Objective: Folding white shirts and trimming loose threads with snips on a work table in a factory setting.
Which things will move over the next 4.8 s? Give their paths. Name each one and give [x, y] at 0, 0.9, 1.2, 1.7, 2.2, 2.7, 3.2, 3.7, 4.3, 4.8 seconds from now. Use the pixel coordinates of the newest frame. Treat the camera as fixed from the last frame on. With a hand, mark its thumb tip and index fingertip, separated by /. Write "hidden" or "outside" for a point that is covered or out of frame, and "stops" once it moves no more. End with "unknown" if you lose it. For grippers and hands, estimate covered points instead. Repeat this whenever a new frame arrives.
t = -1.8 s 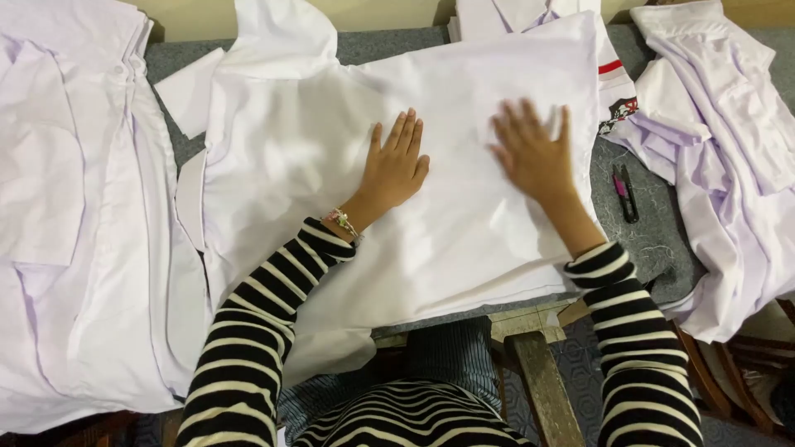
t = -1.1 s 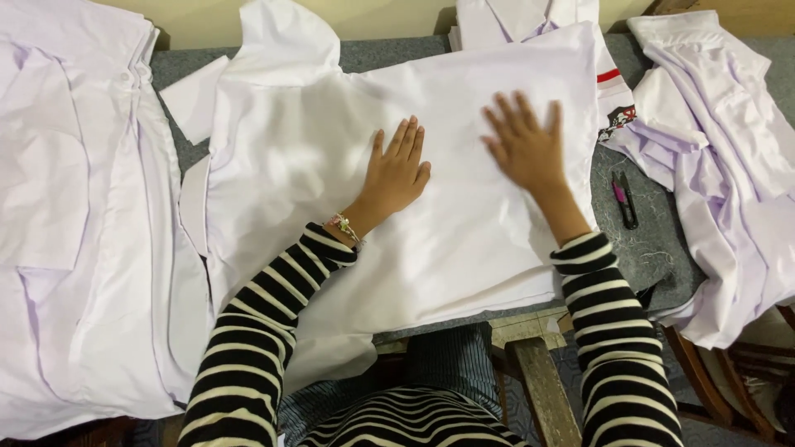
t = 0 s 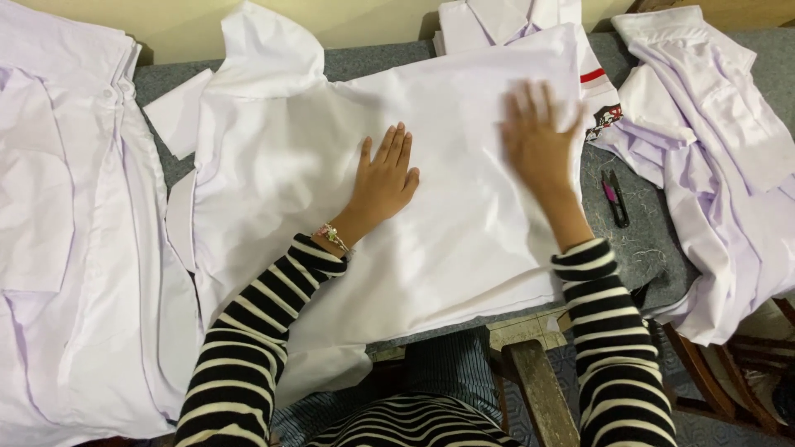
black and pink thread snips: [614, 197] [614, 197] [614, 197] [614, 197] [614, 197] [614, 197] [614, 197] [613, 197] [612, 197] [606, 178]
left hand: [416, 169]/[409, 134] [472, 113]/[462, 76] [482, 107]/[482, 71] [481, 114]/[482, 74] [485, 111]/[477, 69] [484, 111]/[477, 70] [475, 102]/[473, 71] [449, 83]/[453, 55] [560, 248]/[578, 216] [580, 282]/[579, 246]
right hand: [502, 124]/[509, 92] [465, 100]/[464, 62] [477, 103]/[473, 65] [552, 87]/[553, 62] [480, 53]/[482, 46] [480, 21]/[484, 29] [474, 1]/outside [561, 113]/[566, 109] [611, 207]/[624, 202] [611, 188]/[601, 186]

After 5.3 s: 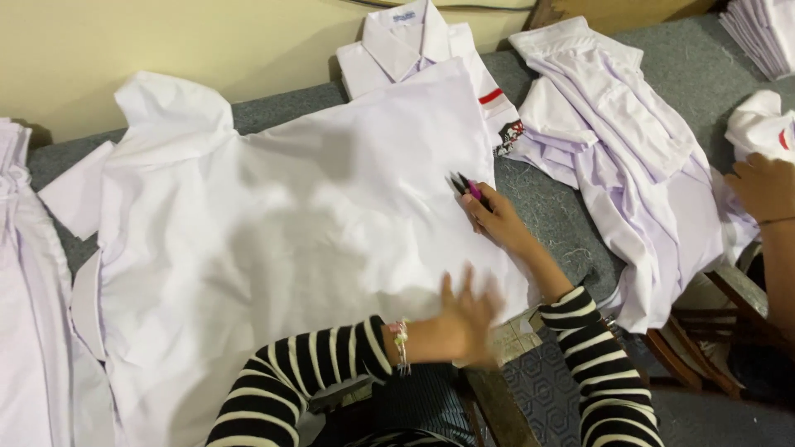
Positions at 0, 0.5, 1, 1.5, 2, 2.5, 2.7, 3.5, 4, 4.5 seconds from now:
black and pink thread snips: [472, 191] [434, 83] [409, 92] [409, 110] [406, 106] [386, 111] [387, 112] [382, 112] [410, 88] [463, 83]
left hand: [507, 351]/[494, 310] [383, 99]/[381, 87] [366, 116]/[371, 121] [380, 112]/[378, 111] [377, 104]/[378, 105] [371, 99]/[373, 103] [372, 100]/[372, 101] [371, 97]/[371, 101] [383, 87]/[388, 88] [401, 99]/[411, 85]
right hand: [466, 196]/[463, 203] [422, 98]/[437, 100] [403, 107]/[407, 90] [411, 130]/[415, 125] [416, 96]/[420, 127] [385, 117]/[392, 109] [389, 118]/[394, 110] [386, 115]/[387, 120] [408, 85]/[408, 99] [448, 103]/[454, 110]

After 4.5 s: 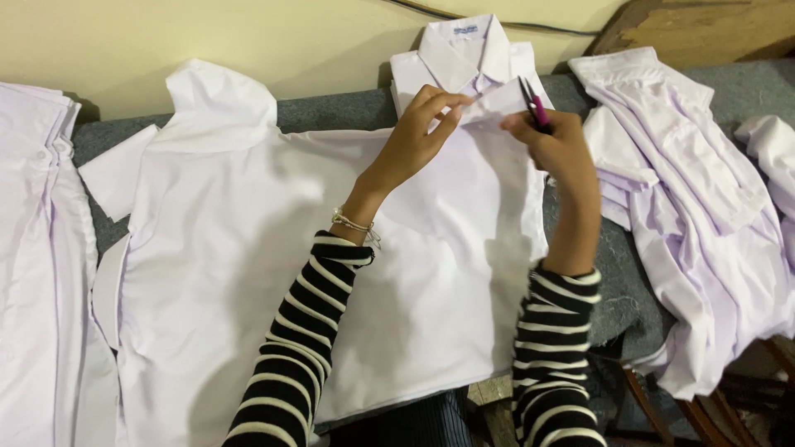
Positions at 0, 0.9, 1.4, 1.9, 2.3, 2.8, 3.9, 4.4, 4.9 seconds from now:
white short-sleeved shirt: [329, 271] [337, 270] [342, 262] [340, 263] [349, 266] [335, 268] [328, 268] [327, 268] [325, 262]
black and pink thread snips: [537, 108] [583, 271] stops
left hand: [456, 116]/[468, 102] [367, 125]/[360, 124] [360, 112]/[349, 121] [357, 121]/[353, 128] [357, 119]/[352, 128] stops
right hand: [505, 124]/[510, 132] [535, 120]/[544, 113] [508, 71]/[531, 77] [432, 145]/[430, 114] [498, 141]/[498, 109] [441, 203]/[436, 167] [516, 237]/[529, 202] [509, 234]/[541, 204] [516, 266]/[539, 236]

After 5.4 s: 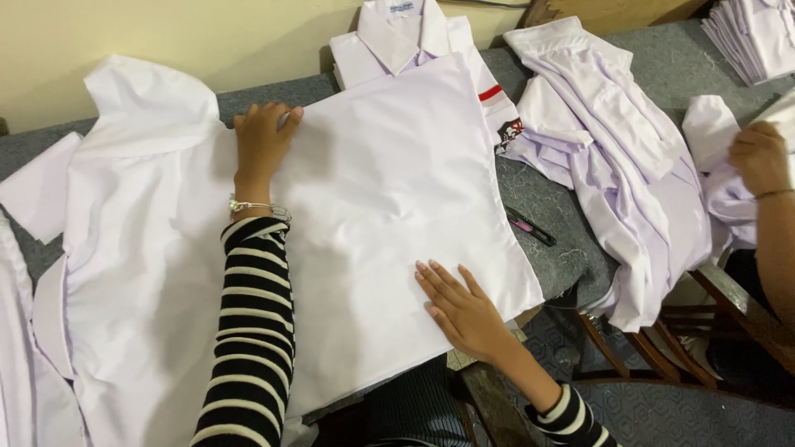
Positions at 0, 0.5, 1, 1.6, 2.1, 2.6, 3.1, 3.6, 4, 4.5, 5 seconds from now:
left hand: [303, 106]/[294, 125] [302, 107]/[292, 125] [301, 107]/[291, 126] [298, 107]/[290, 125] [296, 108]/[289, 123] [285, 106]/[285, 116] stops
right hand: [428, 309]/[414, 276] [478, 294]/[464, 264] [494, 289]/[490, 251] [466, 319]/[456, 286] [483, 286]/[484, 250] [320, 319]/[313, 277] [437, 280]/[438, 245] [485, 268]/[495, 233] [497, 268]/[513, 236] [497, 255]/[507, 229] [317, 356]/[301, 320]

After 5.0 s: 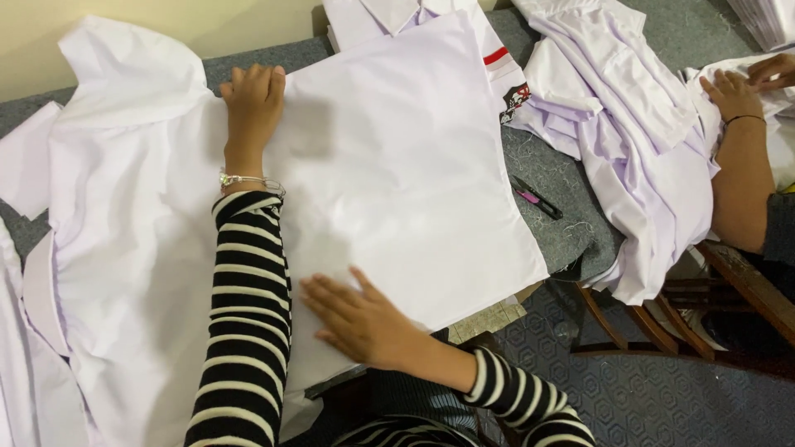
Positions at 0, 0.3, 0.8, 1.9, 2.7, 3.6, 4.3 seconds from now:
white short-sleeved shirt: [278, 236] [278, 234] [278, 235] [316, 235] [316, 235] [316, 235] [329, 229]
left hand: [277, 72]/[275, 97] [276, 72]/[275, 98] [267, 65]/[281, 83] [154, 303]/[142, 266] [153, 317]/[119, 277] [50, 317]/[30, 290] outside/[18, 264]
right hand: [318, 332]/[301, 296] [338, 327]/[319, 290] [454, 256]/[446, 223] [411, 232]/[398, 201] [223, 341]/[184, 312] [313, 353]/[288, 360] [127, 297]/[97, 258]

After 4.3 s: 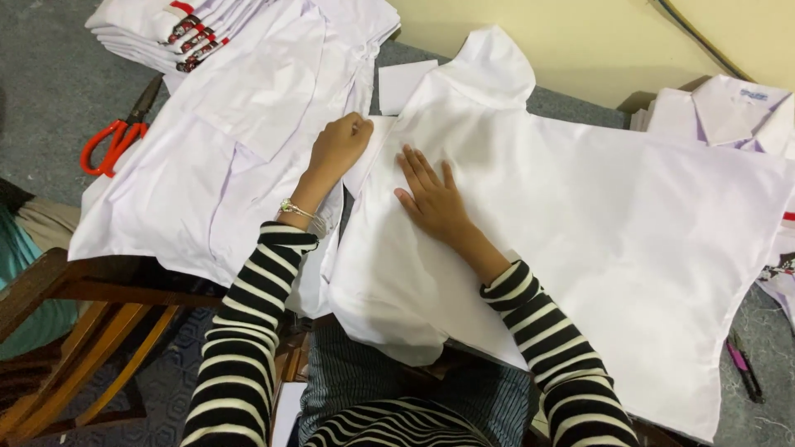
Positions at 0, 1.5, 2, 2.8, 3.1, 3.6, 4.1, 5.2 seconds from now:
left hand: [372, 124]/[366, 134] [358, 132]/[356, 143] [360, 131]/[358, 142] [359, 131]/[354, 147] [360, 131]/[357, 145] [358, 128]/[357, 140] [358, 132]/[354, 142] [442, 131]/[448, 115]
right hand: [396, 191]/[398, 158] [404, 233]/[406, 229] [464, 325]/[430, 318] [415, 356]/[400, 293] [437, 370]/[429, 361] [421, 300]/[409, 259] [403, 148]/[393, 127] [501, 145]/[495, 124]

